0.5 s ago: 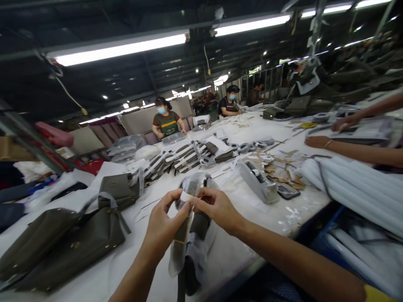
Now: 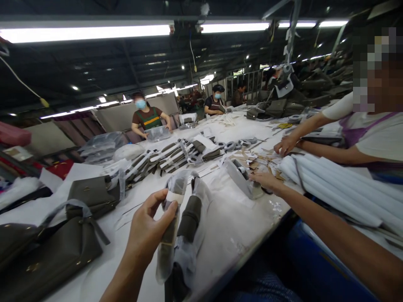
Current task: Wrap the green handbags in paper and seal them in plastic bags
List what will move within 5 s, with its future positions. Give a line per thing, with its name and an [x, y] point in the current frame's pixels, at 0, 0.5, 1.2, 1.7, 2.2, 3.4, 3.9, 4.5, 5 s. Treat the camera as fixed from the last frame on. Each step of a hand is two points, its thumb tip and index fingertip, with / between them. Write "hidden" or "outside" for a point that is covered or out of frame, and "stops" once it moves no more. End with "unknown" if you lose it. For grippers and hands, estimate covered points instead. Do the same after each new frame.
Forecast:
green handbag with plastic-wrapped bundled strap: [183, 228] [182, 228] [177, 235] [170, 241] [175, 241] [182, 234] [191, 218] stops
small piece of clear tape: hidden hidden [191, 202] [179, 198] [181, 199] hidden hidden hidden hidden
right hand: [249, 173]/[252, 181] [259, 185]/[260, 189] [200, 206]/[198, 210] [182, 201]/[192, 212] [184, 200]/[191, 211] [179, 195]/[187, 166] [262, 170]/[261, 169] [257, 159]/[260, 160] [253, 147]/[253, 149]

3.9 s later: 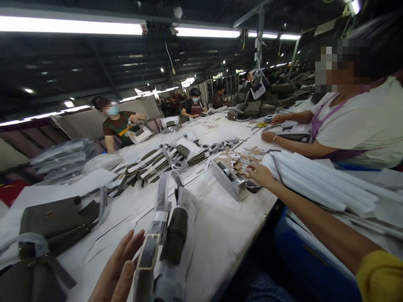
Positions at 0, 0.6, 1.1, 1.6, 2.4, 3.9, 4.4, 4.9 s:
green handbag with plastic-wrapped bundled strap: [169, 243] [169, 243] [169, 243] [169, 243] [169, 243] [169, 243] [169, 243] [143, 274]
thin rubber band: hidden hidden hidden [211, 156] [183, 208] hidden hidden [155, 280]
right hand: [245, 170]/[244, 169] [240, 160]/[243, 160] [235, 149]/[235, 151] [211, 161]/[207, 162] [190, 225]/[188, 220] unknown

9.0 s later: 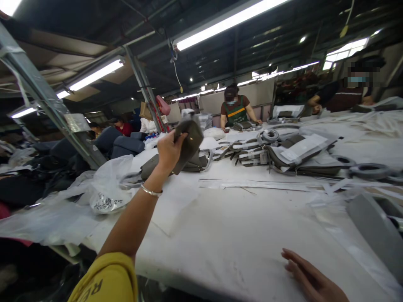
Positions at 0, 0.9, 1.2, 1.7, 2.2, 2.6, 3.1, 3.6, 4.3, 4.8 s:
green handbag with gold clasp: [187, 144] [256, 253] [257, 252] [262, 248] [258, 248] [267, 253] [258, 254] [255, 251] [255, 255] [257, 248]
white wrapping paper sheet: [174, 206] [174, 206] [174, 206] [174, 206] [176, 210] [208, 192] [248, 234] [257, 244] [256, 251] [258, 241]
left hand: [185, 134]/[180, 138] [242, 284]/[243, 247] [243, 270]/[258, 253] [258, 301]/[262, 267] [253, 292]/[259, 265] [254, 292]/[260, 264] [251, 290]/[259, 264] [251, 291]/[258, 270] [251, 293]/[253, 269] [263, 266]/[263, 241]

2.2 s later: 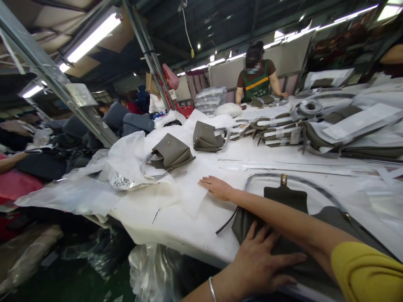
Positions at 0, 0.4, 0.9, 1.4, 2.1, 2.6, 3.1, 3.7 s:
green handbag with gold clasp: [296, 235] [303, 241] [282, 236] [279, 237] [274, 238] [265, 223] stops
white wrapping paper sheet: [194, 190] [244, 174] [292, 222] [295, 231] [292, 237] [298, 229] [298, 235] [299, 238]
left hand: [299, 283]/[306, 256] [295, 280]/[304, 254] [288, 276]/[302, 254] [289, 278]/[297, 258] [288, 279]/[289, 255] [315, 260]/[313, 232] [297, 250]/[294, 222] [298, 251]/[297, 229]
right hand: [210, 189]/[199, 184] [293, 167]/[263, 155] [329, 227]/[299, 208] [303, 265]/[286, 231] [302, 259]/[274, 226] [301, 258]/[276, 226] [312, 246]/[302, 242] [314, 250]/[300, 246]

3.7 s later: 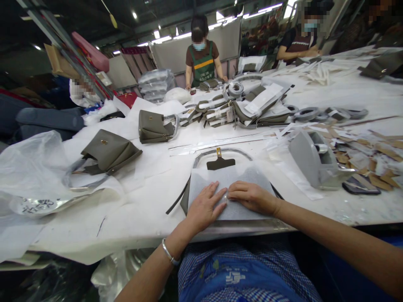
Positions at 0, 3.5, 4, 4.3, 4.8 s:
green handbag with gold clasp: [225, 195] [225, 195] [217, 185] [219, 188] [222, 194]
white wrapping paper sheet: [228, 195] hidden [252, 190] [240, 192] [227, 195]

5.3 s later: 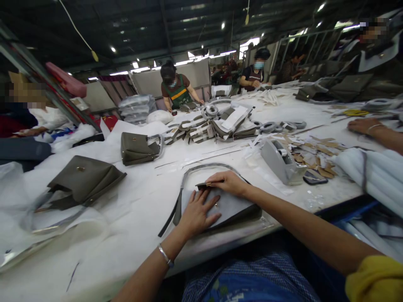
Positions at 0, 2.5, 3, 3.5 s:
green handbag with gold clasp: [217, 206] [223, 193] [207, 205] [220, 203]
white wrapping paper sheet: [217, 206] [226, 192] [206, 208] [221, 203]
folded white foam strip: hidden outside outside [267, 182]
right hand: [209, 184]/[205, 183] outside unknown

